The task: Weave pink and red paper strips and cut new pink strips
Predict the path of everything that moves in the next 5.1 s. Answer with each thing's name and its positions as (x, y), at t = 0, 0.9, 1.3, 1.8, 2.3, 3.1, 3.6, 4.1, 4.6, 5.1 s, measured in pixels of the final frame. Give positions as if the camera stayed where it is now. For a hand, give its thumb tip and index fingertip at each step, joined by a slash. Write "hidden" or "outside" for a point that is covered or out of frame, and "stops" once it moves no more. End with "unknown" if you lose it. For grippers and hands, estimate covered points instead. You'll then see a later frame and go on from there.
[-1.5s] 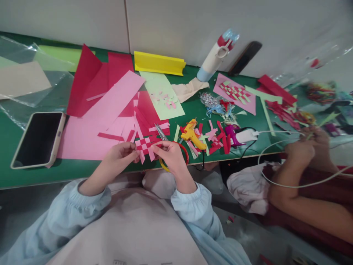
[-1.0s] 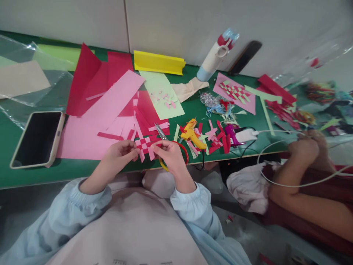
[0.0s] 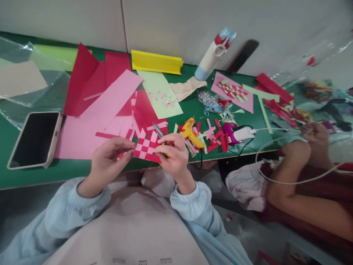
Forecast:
pink and red woven paper piece: (146, 147) (177, 144) (185, 143) (184, 141) (185, 143) (184, 146) (182, 141) (172, 136) (172, 135) (176, 128)
left hand: (135, 151)/(131, 146) (174, 143)/(166, 148) (183, 142)/(174, 146) (187, 144)/(179, 145) (186, 146)/(178, 148) (185, 146)/(178, 147) (188, 146)/(181, 148) (183, 142)/(171, 144) (183, 138)/(170, 142) (190, 131)/(177, 136)
right hand: (157, 147)/(152, 152) (183, 142)/(181, 145) (190, 142)/(190, 136) (188, 143)/(189, 136) (190, 139)/(191, 143) (188, 139)/(190, 144) (191, 136)/(188, 141) (204, 135)/(203, 140) (204, 130)/(201, 131) (208, 105)/(208, 102)

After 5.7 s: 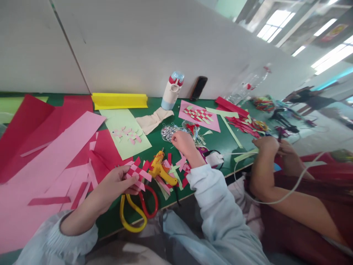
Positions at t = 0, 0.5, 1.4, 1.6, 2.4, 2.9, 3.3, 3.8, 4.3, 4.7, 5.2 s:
pink and red woven paper piece: (136, 174) (139, 171) (142, 174) stops
clear round dish of googly eyes: (169, 133) (173, 145) stops
left hand: (147, 175)/(141, 179) (147, 172)/(141, 177) (150, 174)/(142, 177) (150, 174)/(143, 177) (153, 177)/(143, 180) (152, 179)/(141, 181) (153, 179)/(142, 181) (152, 180)/(141, 181) (151, 180)/(141, 182) (151, 175)/(142, 182) (151, 175)/(142, 182)
right hand: (175, 140)/(172, 143) (177, 156)/(175, 158) (177, 149)/(172, 146) (176, 151)/(172, 150) (168, 149)/(167, 152) (168, 147)/(167, 151) (169, 147)/(170, 152) (173, 149)/(173, 151) (177, 148)/(175, 150) (176, 148)/(175, 150) (174, 145)/(177, 146)

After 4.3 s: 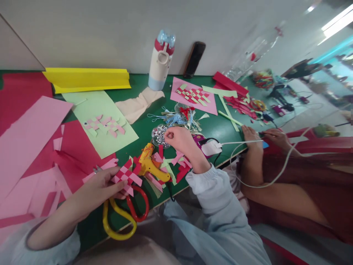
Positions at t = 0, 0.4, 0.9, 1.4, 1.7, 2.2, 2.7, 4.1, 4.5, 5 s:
right hand: (168, 138)/(166, 140) (167, 138)/(166, 140) (164, 135)/(168, 137) (171, 136)/(172, 137) (176, 138)/(174, 140) (169, 144)/(166, 146) (174, 134)/(166, 133) (161, 130)/(159, 133) (158, 132)/(161, 136) (173, 129)/(174, 133)

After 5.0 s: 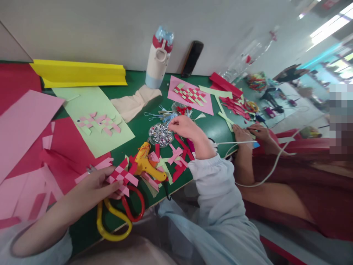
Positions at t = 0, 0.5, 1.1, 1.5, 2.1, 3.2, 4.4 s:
pink and red woven paper piece: (122, 177) (122, 177) (118, 181) (60, 211) outside outside outside
small googly eye: hidden hidden hidden hidden (81, 182) (46, 239) outside
left hand: (130, 182)/(119, 183) (130, 181)/(119, 181) (129, 182)/(120, 185) (98, 200)/(91, 198) (46, 217)/(44, 223) (25, 254)/(44, 232) outside
right hand: (170, 128)/(171, 132) (173, 130)/(172, 130) (165, 130)/(161, 131) (130, 155)/(125, 154) (88, 186)/(81, 186) (40, 241)/(57, 223) outside/(39, 234)

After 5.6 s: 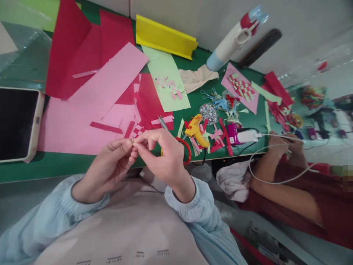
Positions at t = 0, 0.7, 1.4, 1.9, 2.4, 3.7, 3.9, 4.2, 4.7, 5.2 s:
left hand: (138, 143)/(134, 150) (140, 147)/(135, 152) (139, 147)/(135, 149) (139, 147)/(136, 148) (143, 150)/(138, 151) (143, 145)/(138, 152) (139, 145)/(138, 146) (138, 144)/(136, 143) (138, 142)/(133, 144) (134, 145)/(132, 147)
right hand: (139, 142)/(150, 151) (137, 153)/(140, 165) (141, 150)/(145, 166) (142, 146)/(153, 160) (144, 145)/(150, 155) (142, 144)/(140, 146) (142, 141)/(141, 142) (138, 142)/(140, 145) (137, 142)/(136, 141) (136, 144)/(132, 145)

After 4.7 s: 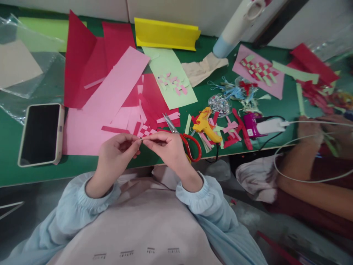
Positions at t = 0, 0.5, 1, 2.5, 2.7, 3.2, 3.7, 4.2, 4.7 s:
small googly eye: (142, 140) (140, 144) (143, 139) (139, 147) (139, 147) (141, 137) stops
left hand: (143, 141)/(139, 144) (140, 145)/(138, 147) (142, 142)/(143, 145) (142, 147)/(139, 153) (142, 146)/(138, 152) (131, 140)/(134, 141) (131, 140)/(136, 139) (134, 142)/(137, 146) (134, 141)/(136, 144)
right hand: (142, 142)/(141, 141) (142, 144)/(138, 144) (147, 138)/(142, 139) (141, 146)/(136, 146) (140, 147)/(138, 147) (142, 138)/(141, 137) (141, 136)/(140, 134) stops

